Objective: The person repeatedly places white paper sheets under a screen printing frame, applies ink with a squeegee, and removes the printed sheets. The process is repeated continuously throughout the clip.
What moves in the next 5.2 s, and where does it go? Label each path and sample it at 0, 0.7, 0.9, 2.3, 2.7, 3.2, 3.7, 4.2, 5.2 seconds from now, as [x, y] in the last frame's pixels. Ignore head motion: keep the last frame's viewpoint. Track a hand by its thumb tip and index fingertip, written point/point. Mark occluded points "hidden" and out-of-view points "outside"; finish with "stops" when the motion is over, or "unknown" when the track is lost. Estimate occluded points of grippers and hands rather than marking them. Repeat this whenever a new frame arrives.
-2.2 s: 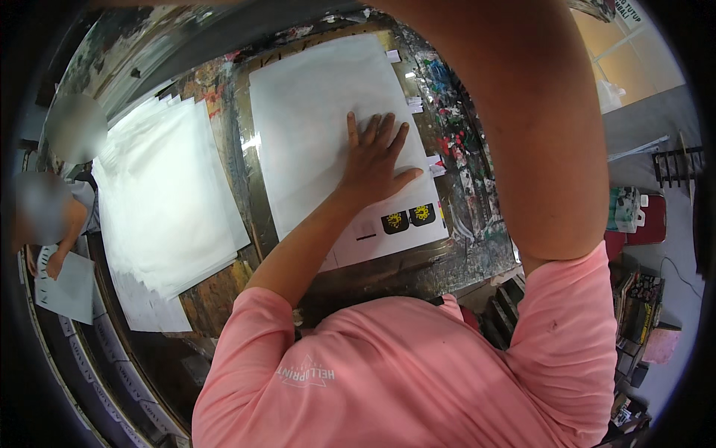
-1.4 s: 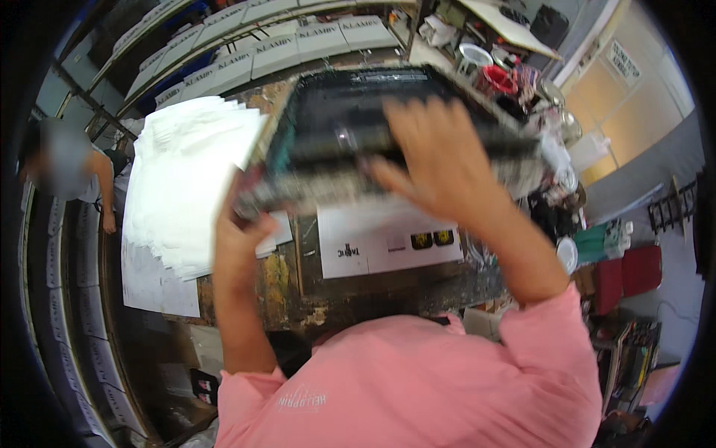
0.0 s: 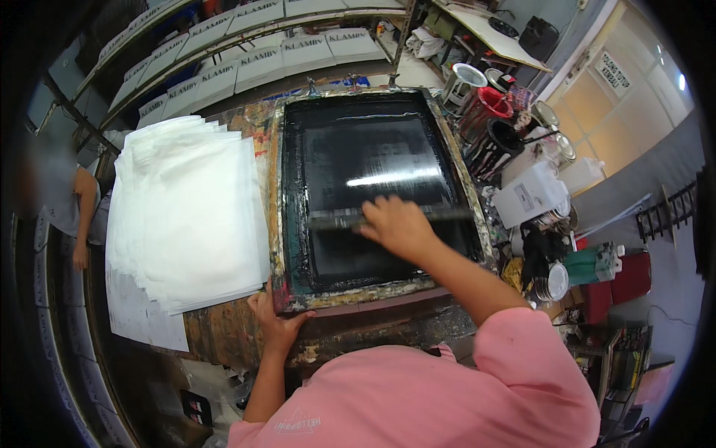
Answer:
ink-stained screen printing frame: [375, 193] [358, 76] [366, 60] [335, 144] [373, 111] [362, 114] [378, 196] [373, 199] [385, 169]
black squeegee: [392, 217] [392, 27] [398, 14] [541, 121] [446, 84] [296, 66] [399, 274] [364, 136] [419, 192]
white paper sheet: hidden [369, 197] [369, 199] [198, 228] [198, 228] [198, 228] [198, 228] hidden hidden
white paper sheet: hidden hidden hidden [348, 203] [371, 204] [380, 204] stops
left hand: [316, 314]/[270, 278] [298, 144]/[290, 136] [310, 135]/[306, 131] [389, 250]/[389, 213] [433, 260]/[433, 213] [340, 222]/[314, 188] [318, 316]/[278, 279] [319, 328]/[278, 296] [255, 254]/[213, 225]
right hand: [360, 231]/[373, 213] [352, 14]/[401, 23] [364, 8]/[418, 28] [371, 68]/[425, 101] [379, 58]/[439, 93] [362, 73]/[401, 61] [380, 298]/[377, 272] [343, 148]/[349, 134] [376, 208]/[402, 176]

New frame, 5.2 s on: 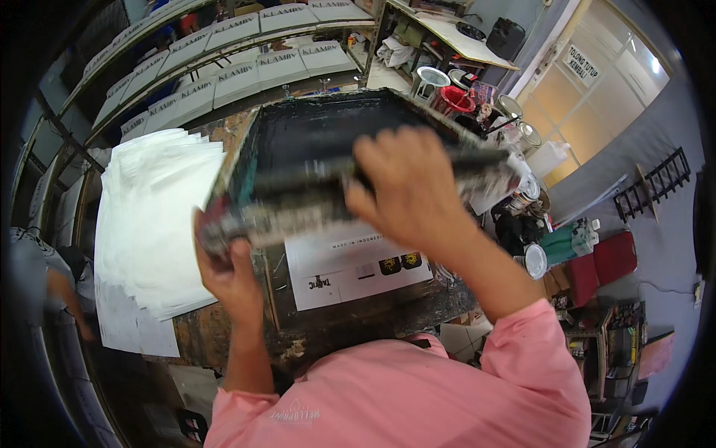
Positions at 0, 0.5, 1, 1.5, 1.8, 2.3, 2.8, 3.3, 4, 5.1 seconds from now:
ink-stained screen printing frame: [352, 157] [336, 66] [322, 94] [318, 108] [328, 91] [320, 92] [334, 98] [333, 91] [331, 69] [351, 196]
black squeegee: [383, 171] [359, 21] [360, 48] [368, 62] [417, 46] [400, 45] [384, 45] [369, 46] [293, 29] [375, 264]
white paper sheet: [347, 243] [345, 193] [304, 193] [168, 268] [168, 268] [168, 268] [168, 268] hidden hidden hidden
white paper sheet: hidden hidden hidden hidden [248, 208] [343, 194] [346, 197] [344, 199] [345, 201] hidden
left hand: [240, 243]/[201, 221] [280, 148]/[276, 139] [207, 193]/[207, 199] [127, 301]/[115, 301] [283, 261]/[275, 230] [402, 249]/[400, 217] [381, 225]/[369, 194] [294, 148]/[289, 134] [294, 155]/[293, 149] [305, 312]/[261, 276]
right hand: [346, 188]/[367, 160] [325, 1]/[381, 35] [328, 27]/[358, 28] [334, 58]/[357, 37] [324, 22]/[362, 35] [354, 52]/[384, 65] [333, 26]/[371, 45] [327, 29]/[361, 36] [327, 4]/[367, 28] [360, 282]/[354, 258]

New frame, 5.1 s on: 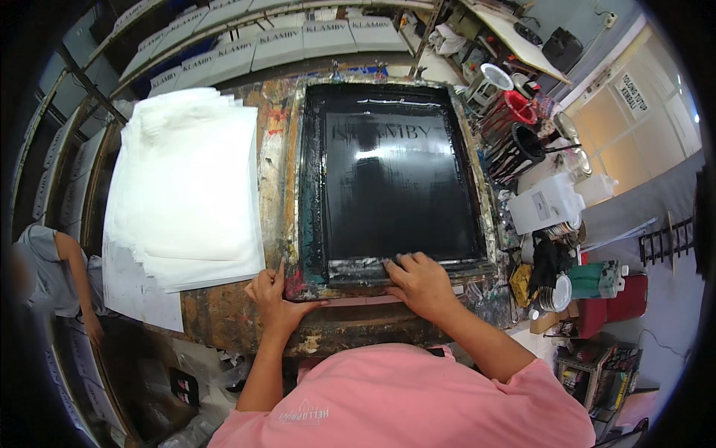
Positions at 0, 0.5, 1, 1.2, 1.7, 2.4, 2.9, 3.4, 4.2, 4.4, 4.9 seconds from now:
ink-stained screen printing frame: [394, 190] [383, 186] [390, 178] [396, 177] [421, 87] [447, 68] [431, 85] [428, 82] [433, 103] [447, 95] [447, 79]
black squeegee: [408, 270] [387, 108] [390, 173] [418, 251] [460, 57] [478, 38] [471, 50] [466, 49] [472, 66] [476, 59] [474, 44]
white paper sheet: hidden hidden hidden hidden [399, 204] [392, 187] [307, 215] [135, 279] stops
white paper sheet: hidden hidden hidden hidden hidden hidden hidden hidden [227, 202] [229, 200] [233, 187]
left hand: [324, 304]/[283, 261] [330, 314]/[278, 266] [330, 301]/[279, 262] [329, 291]/[280, 253] [291, 127]/[290, 119] [325, 115]/[322, 104] [200, 189]/[202, 191] [124, 277]/[119, 282] [245, 245]/[235, 221] [244, 248]/[236, 225] [268, 211]/[269, 200]
right hand: [389, 285]/[387, 260] [361, 114]/[373, 107] [372, 186]/[382, 169] [385, 261]/[400, 238] [415, 53]/[447, 55] [404, 22]/[445, 28] [405, 39]/[444, 47] [417, 42]/[447, 39] [403, 58]/[443, 59] [394, 40]/[434, 45] [387, 31]/[424, 38]

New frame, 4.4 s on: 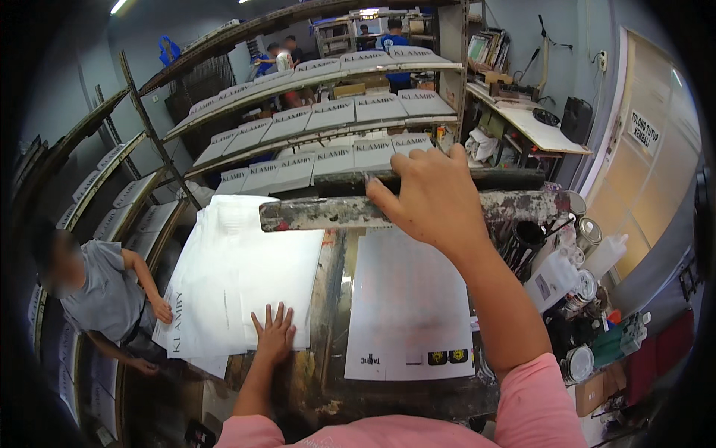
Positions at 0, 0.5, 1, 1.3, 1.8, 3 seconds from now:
ink-stained screen printing frame: [414, 211] [416, 199] [401, 197] [388, 191] [366, 197] [416, 279]
black squeegee: [431, 181] [431, 170] [425, 166] hidden hidden [425, 336]
white paper sheet: [285, 286] [289, 275] [396, 283] [408, 283] [414, 287] hidden
left hand: [292, 325]/[288, 306] [316, 298]/[317, 290] [433, 348]/[423, 310] [451, 362]/[446, 312] [442, 376]/[439, 330] [354, 364]/[325, 331]
right hand: [374, 183]/[406, 177] [371, 177]/[403, 172] [382, 170]/[411, 164] [371, 154]/[402, 156] [364, 147]/[386, 144] [406, 347]/[414, 332]

